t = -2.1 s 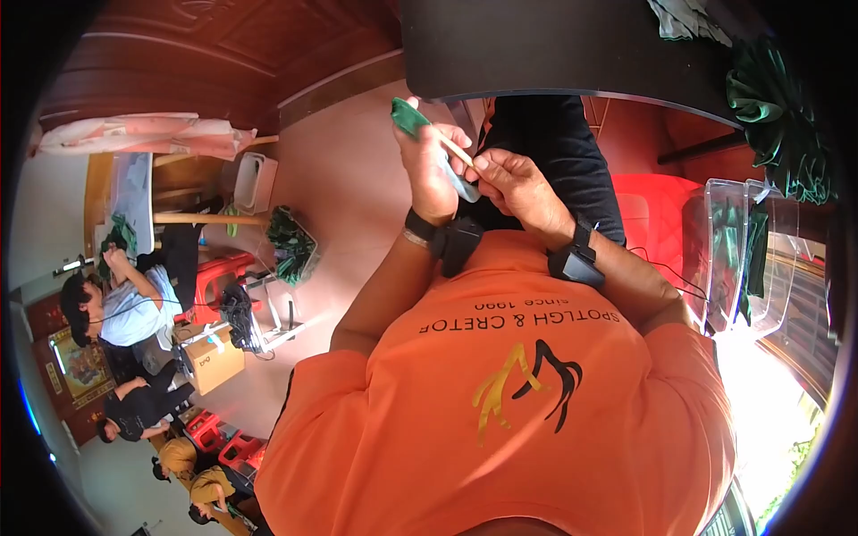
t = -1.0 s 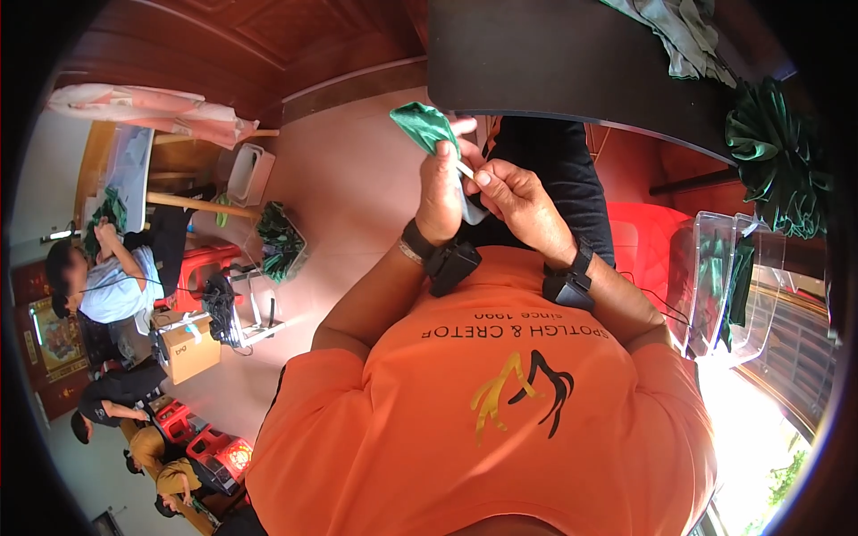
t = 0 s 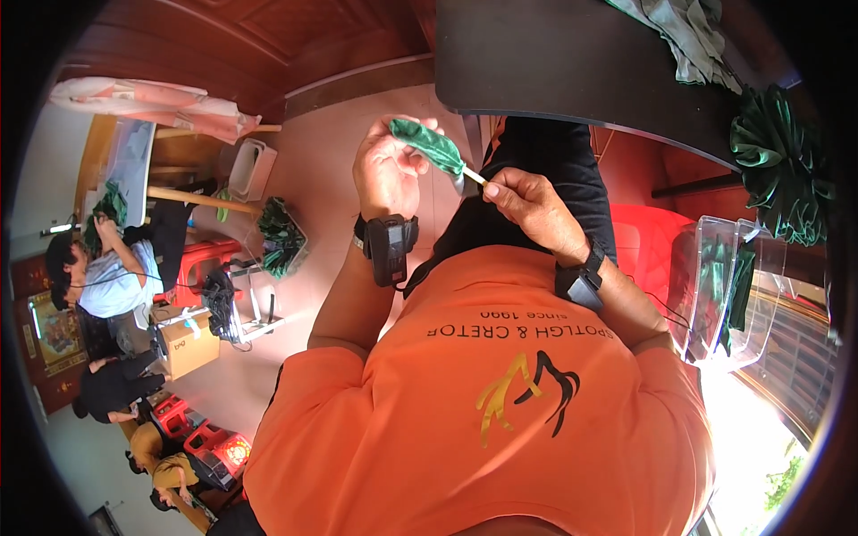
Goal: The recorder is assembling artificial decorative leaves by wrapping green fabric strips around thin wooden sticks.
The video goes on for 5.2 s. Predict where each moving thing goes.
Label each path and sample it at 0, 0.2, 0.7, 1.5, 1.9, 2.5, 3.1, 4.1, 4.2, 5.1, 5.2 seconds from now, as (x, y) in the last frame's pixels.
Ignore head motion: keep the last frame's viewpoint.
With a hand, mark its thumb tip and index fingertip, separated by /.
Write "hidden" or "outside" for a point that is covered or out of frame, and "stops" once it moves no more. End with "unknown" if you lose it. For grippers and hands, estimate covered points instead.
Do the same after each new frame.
thin wooden stick: (473, 176) (474, 170) (478, 166) (492, 161) (490, 172) (496, 173) (485, 167) (503, 164) (503, 166) (475, 170) (474, 173)
green velvet fabric piece with pale backing: (432, 145) (431, 140) (441, 135) (454, 129) (453, 140) (462, 133) (444, 131) (455, 146) (457, 148) (449, 157) (446, 160)
left hand: (400, 135)/(409, 119) (401, 127)/(410, 114) (404, 123)/(415, 116) (415, 131)/(418, 118) (409, 128)/(424, 112) (425, 107)/(443, 109) (414, 114)/(429, 118) (419, 117)/(440, 125) (420, 119)/(440, 128) (438, 168)/(448, 148) (437, 171)/(443, 151)
right hand: (490, 187)/(490, 201) (488, 182)/(488, 198) (492, 179)/(489, 198) (505, 167)/(498, 191) (502, 174)/(495, 199) (506, 169)/(496, 195) (500, 172)/(495, 194) (526, 172)/(530, 177) (525, 173)/(528, 178) (484, 180)/(478, 197) (485, 180)/(478, 195)

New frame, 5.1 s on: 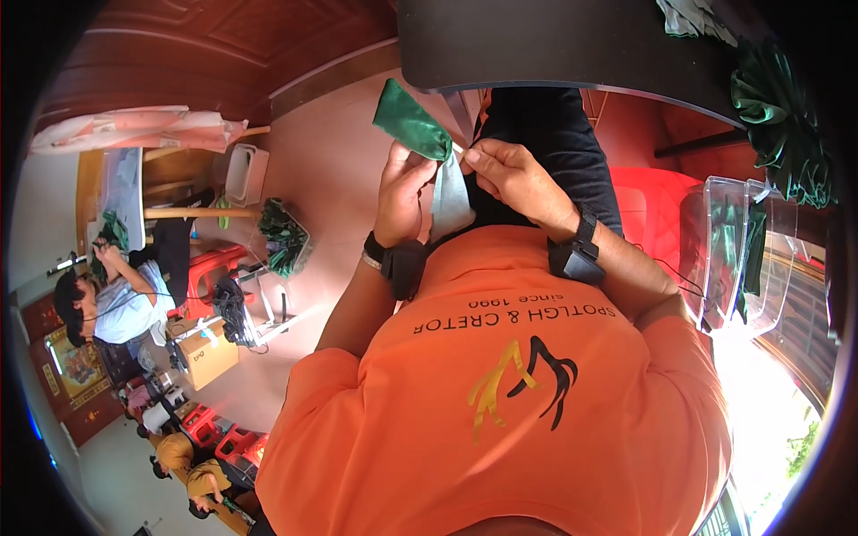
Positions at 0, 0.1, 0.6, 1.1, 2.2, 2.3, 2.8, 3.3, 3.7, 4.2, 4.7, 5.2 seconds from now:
thin wooden stick: (459, 149) (458, 153) (437, 162) (413, 93) (352, 147) (389, 95) (413, 167) (457, 160) (459, 174) (444, 159) (429, 142) (450, 164)
green velvet fabric piece with pale backing: (429, 139) (427, 142) (374, 131) (398, 153) (390, 150) (393, 148) (382, 163) (410, 150) (411, 162) (382, 149) (380, 157) (409, 158)
left hand: (418, 153)/(428, 130) (418, 155)/(423, 133) (373, 148)/(361, 138) (390, 174)/(389, 158) (375, 147)/(378, 145) (371, 149)/(379, 142) (359, 154)/(368, 146) (363, 153)/(376, 139) (373, 147)/(390, 146) (333, 133)/(359, 132) (336, 135)/(358, 131) (393, 128)/(405, 126)
right hand: (469, 158)/(466, 177) (470, 158)/(465, 175) (479, 174)/(489, 182) (390, 130)/(403, 142) (378, 163)/(383, 159) (392, 145)/(395, 153) (460, 179)/(457, 182) (472, 168)/(472, 167) (465, 178)/(460, 183) (478, 166)/(473, 170) (483, 156)/(477, 156) (465, 177)/(459, 180)

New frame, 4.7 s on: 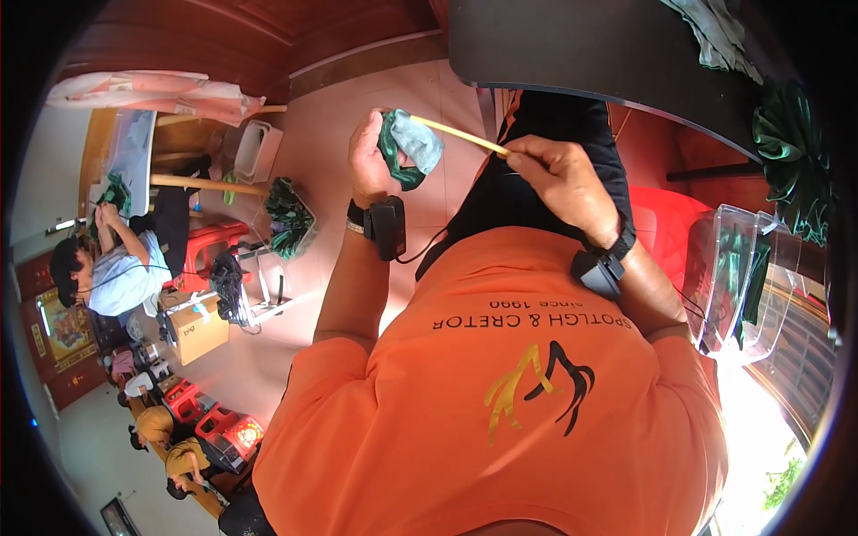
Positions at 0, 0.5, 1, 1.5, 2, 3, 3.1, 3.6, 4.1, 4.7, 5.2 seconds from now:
thin wooden stick: (464, 135) (480, 160) (464, 143) (476, 160) (475, 134) (487, 139) (481, 142) (475, 135) (499, 139) (491, 155) (493, 153)
green velvet fabric piece with pale backing: (409, 145) (440, 149) (406, 144) (443, 146) (415, 129) (444, 112) (432, 105) (425, 105) (455, 113) (450, 128) (450, 120)
left hand: (367, 117)/(390, 116) (429, 117)/(439, 117) (361, 112)/(391, 103) (421, 121)/(442, 112) (393, 105)/(417, 96) (455, 117)/(478, 111) (442, 112)/(466, 109) (445, 117)/(474, 114) (406, 112)/(419, 84) (408, 108)/(423, 99) (399, 104)/(418, 88)
right hand: (516, 157)/(508, 155) (494, 175)/(486, 177) (511, 161)/(507, 166) (493, 170)/(487, 182) (509, 154)/(512, 160) (502, 157)/(496, 160) (506, 162)/(500, 159) (501, 154)/(500, 164) (507, 153)/(502, 151) (502, 163)/(499, 174) (507, 159)/(503, 180)

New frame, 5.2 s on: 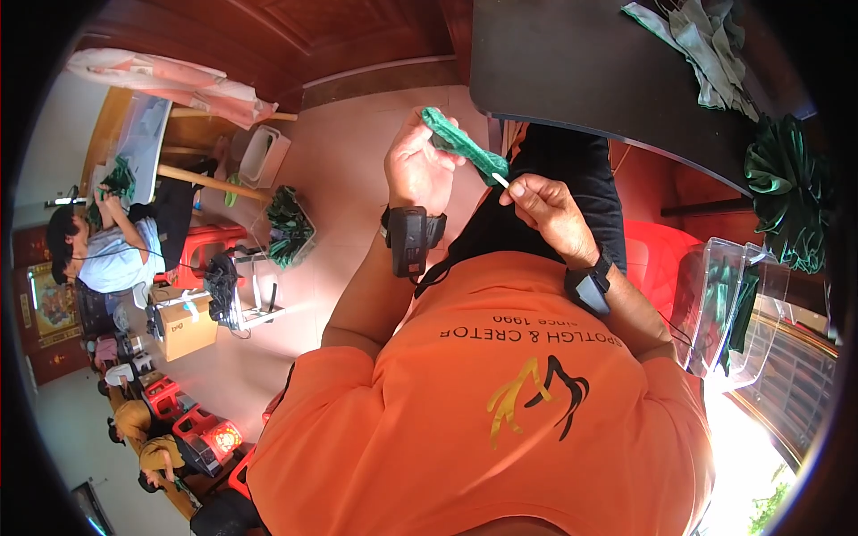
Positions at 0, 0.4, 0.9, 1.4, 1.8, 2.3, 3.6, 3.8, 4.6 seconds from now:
thin wooden stick: (500, 180) (504, 171) (517, 169) (516, 171) (519, 159) (521, 175) (532, 161) stops
green velvet fabric piece with pale backing: (464, 145) (461, 136) (475, 132) (475, 134) (473, 141) (499, 169) (499, 109) (496, 126) (507, 114)
left hand: (418, 125)/(436, 112) (412, 117)/(428, 111) (438, 123)/(453, 124) (437, 128)/(458, 123) (431, 133)/(456, 121) (410, 52)/(455, 49) (417, 82)/(464, 77) (445, 98)/(468, 89) (457, 87)/(464, 57)
right hand: (513, 186)/(508, 206) (519, 183)/(511, 202) (526, 173)/(515, 197) (523, 173)/(514, 195) (529, 167)/(526, 166) (528, 176)/(514, 186) (539, 176)/(531, 173) (536, 175)/(531, 170) (541, 169)/(532, 168)

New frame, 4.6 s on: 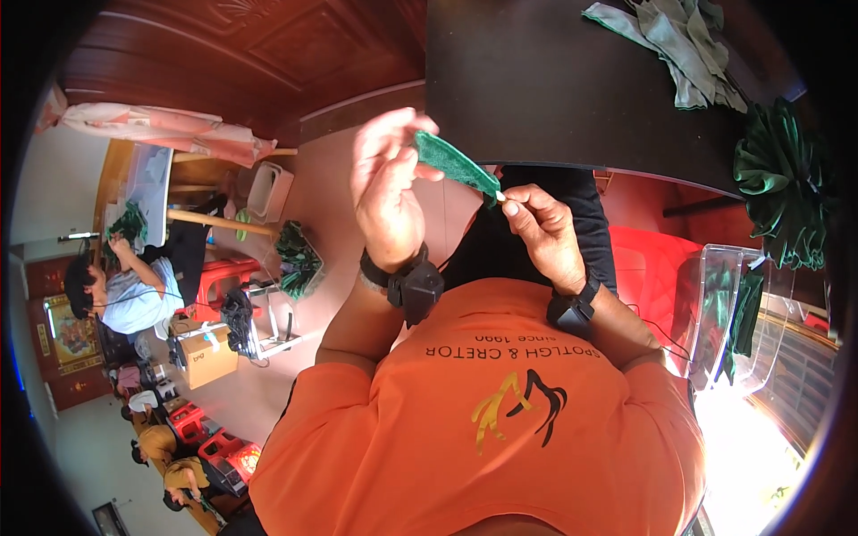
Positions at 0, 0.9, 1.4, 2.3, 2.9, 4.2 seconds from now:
thin wooden stick: (500, 197) (487, 215) (590, 192) (752, 298) (736, 315) (736, 210)
green velvet fabric piece with pale backing: (456, 165) (455, 180) (484, 186) (756, 310) (757, 314) hidden
left hand: (402, 149)/(408, 114) (413, 157)/(424, 152) (433, 134)/(439, 134) (753, 211)/(750, 223) (653, 33)/(645, 27) outside
right hand: (507, 206)/(500, 205) (499, 215)/(488, 225) (580, 247)/(587, 229) (743, 334)/(741, 334) (728, 349)/(732, 342) (723, 260)/(718, 249)

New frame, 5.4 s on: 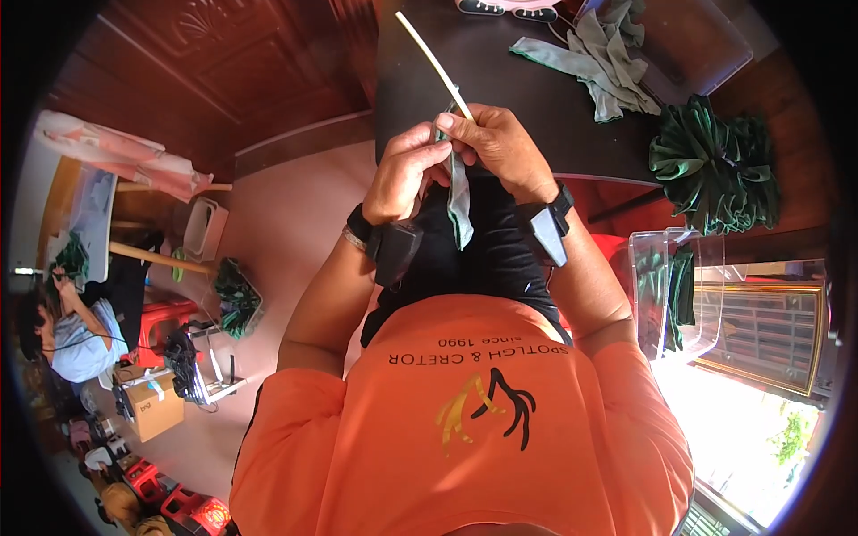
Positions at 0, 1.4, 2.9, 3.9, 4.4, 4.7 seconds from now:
thin wooden stick: (437, 70) (408, 115) (366, 159) (373, 159) (406, 182) (401, 201)
grey-backed green fabric piece: (454, 181) (441, 201) (394, 181) (397, 206) (359, 201) (348, 213)
left hand: (446, 143)/(460, 139) (428, 175)/(440, 179) (393, 189)/(402, 164) (379, 201)/(399, 185) (324, 182)/(352, 177) (331, 181)/(348, 185)
right hand: (441, 120)/(443, 139) (438, 168)/(444, 179) (414, 195)/(418, 193) (413, 197)/(422, 195) (454, 196)/(453, 189) (446, 212)/(446, 205)

